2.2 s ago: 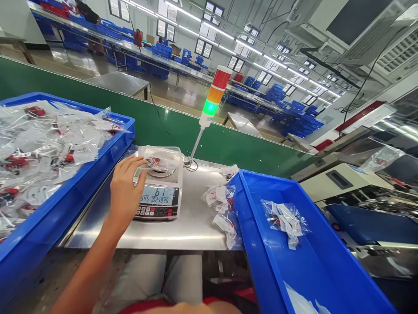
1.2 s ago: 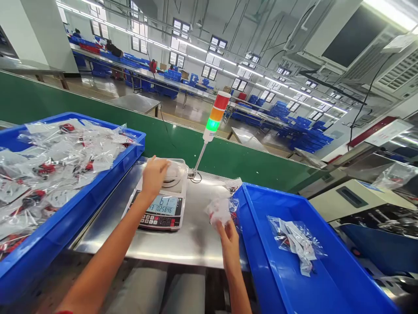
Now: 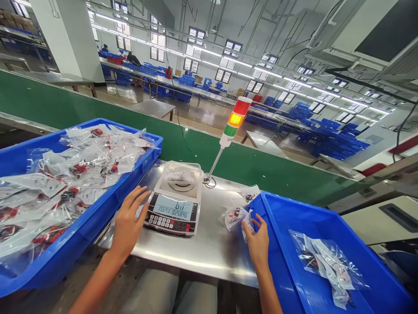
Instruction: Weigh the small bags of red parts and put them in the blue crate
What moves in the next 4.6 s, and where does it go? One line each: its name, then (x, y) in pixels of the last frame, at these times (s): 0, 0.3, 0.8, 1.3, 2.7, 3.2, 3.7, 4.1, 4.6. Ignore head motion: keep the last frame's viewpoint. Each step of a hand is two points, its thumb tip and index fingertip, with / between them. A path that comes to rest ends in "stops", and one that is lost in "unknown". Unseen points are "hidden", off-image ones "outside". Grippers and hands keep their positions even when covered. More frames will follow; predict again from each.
small bag of red parts: (181, 178) (180, 177) (86, 145) hidden hidden hidden hidden hidden hidden
small bag of red parts: (248, 223) (253, 219) (181, 177) (181, 177) hidden hidden hidden hidden hidden
small bag of red parts: (234, 216) (234, 216) (234, 216) (236, 219) (181, 173) (181, 173) (181, 173) (181, 173) (198, 177)
bunch of bags of red parts: (325, 262) (325, 262) (325, 262) (325, 262) (325, 262) (343, 252) (314, 220) (224, 211) (233, 223)
left hand: (148, 203)/(152, 192) (172, 177)/(175, 173) (77, 135)/(73, 132) (163, 178)/(165, 174) unknown
right hand: (245, 221)/(254, 214) (254, 221)/(251, 217) (200, 178)/(194, 173) (231, 219)/(231, 215) (293, 208)/(309, 202) (306, 246)/(322, 243) (306, 221)/(310, 216) (233, 230)/(225, 212) (224, 180)/(216, 175)

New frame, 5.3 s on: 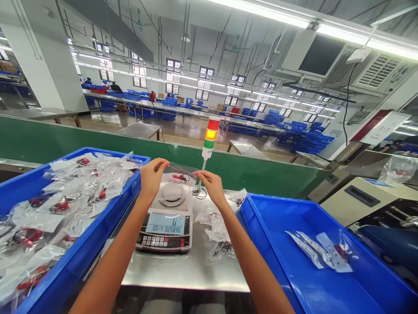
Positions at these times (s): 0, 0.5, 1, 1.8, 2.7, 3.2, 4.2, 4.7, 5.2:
small bag of red parts: (179, 175) (171, 186) (171, 186) hidden hidden hidden hidden hidden hidden
small bag of red parts: hidden hidden hidden (217, 214) (169, 191) (169, 191) (160, 195) (172, 222) (195, 226)
small bag of red parts: hidden hidden hidden hidden hidden (225, 222) (196, 176) (173, 192) (173, 192)
left hand: (167, 162)/(169, 165) (142, 193)/(144, 191) (153, 217)/(155, 219) (164, 169)/(162, 169) (137, 207)/(137, 203) (145, 209)/(149, 207) (148, 181)/(150, 185) (172, 199)/(170, 198) (184, 219)/(182, 228)
right hand: (197, 173)/(192, 176) (215, 216)/(213, 215) (220, 245)/(214, 234) (230, 220)/(236, 216) (219, 228)/(214, 217) (232, 207)/(229, 211) (206, 174)/(201, 179) (187, 216)/(184, 223) (203, 231)/(203, 237)

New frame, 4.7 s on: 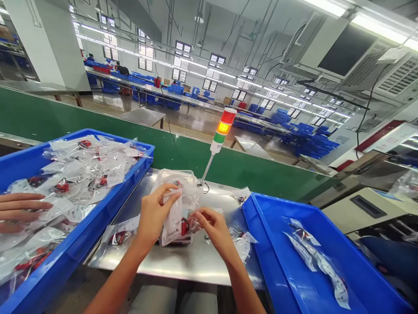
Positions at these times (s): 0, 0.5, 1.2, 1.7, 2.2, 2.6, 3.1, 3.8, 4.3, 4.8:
small bag of red parts: (179, 218) (201, 224) (198, 239) (202, 239) (206, 254) (209, 229) (218, 233) (228, 232) (211, 245) (220, 249)
left hand: (180, 194)/(177, 192) (190, 215)/(187, 224) (197, 233)/(186, 238) (192, 233)/(193, 242) (202, 234)/(203, 237) (201, 225)/(198, 229) (212, 247)/(208, 230) (210, 244)/(205, 236) (206, 240)/(206, 236) (189, 214)/(193, 206)
right hand: (195, 213)/(190, 220) (209, 229)/(208, 234) (220, 242)/(214, 242) (226, 240)/(220, 235) (219, 253)/(212, 244) (219, 243)/(212, 235) (217, 243)/(213, 236) (222, 240)/(217, 239) (225, 252)/(219, 248) (226, 244)/(224, 252)

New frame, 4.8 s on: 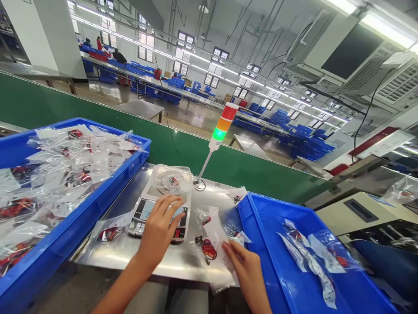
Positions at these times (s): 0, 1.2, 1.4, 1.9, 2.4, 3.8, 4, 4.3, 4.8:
small bag of red parts: (214, 249) (170, 182) (170, 182) (169, 177) hidden hidden hidden hidden hidden
small bag of red parts: (206, 218) (206, 224) (209, 224) (230, 216) (170, 182) (166, 164) (87, 143) hidden hidden
small bag of red parts: (237, 235) (237, 235) (237, 235) (237, 235) (237, 235) (207, 202) (170, 182) stops
left hand: (183, 212)/(188, 204) (133, 209)/(134, 201) (143, 205)/(145, 199) (184, 188)/(192, 182) unknown
right hand: (220, 244)/(217, 250) (203, 233)/(206, 221) (211, 237)/(208, 225) (235, 224)/(233, 216) (181, 181)/(174, 176) (205, 201)/(204, 191) (177, 181)/(174, 172) (211, 178)/(209, 172) (286, 239)/(287, 237)

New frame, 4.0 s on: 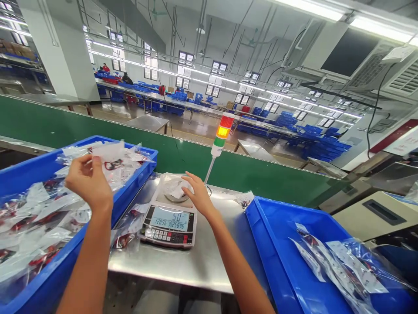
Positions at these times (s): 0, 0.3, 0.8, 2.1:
left hand: (99, 157)/(98, 152) (107, 173)/(101, 162) (131, 227)/(133, 217) (162, 193)/(166, 185)
right hand: (183, 188)/(179, 179) (216, 183)/(213, 178) (300, 246)/(302, 245) (238, 206)/(237, 208)

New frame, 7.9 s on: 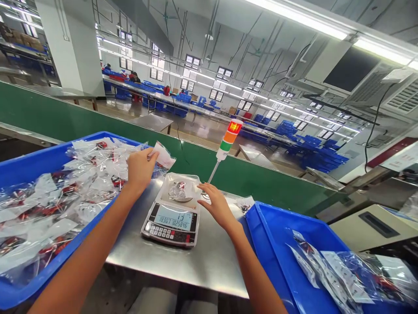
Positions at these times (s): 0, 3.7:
bunch of bags of red parts: (333, 277) (291, 217)
right hand: (199, 200)/(195, 187) (289, 226)/(291, 207)

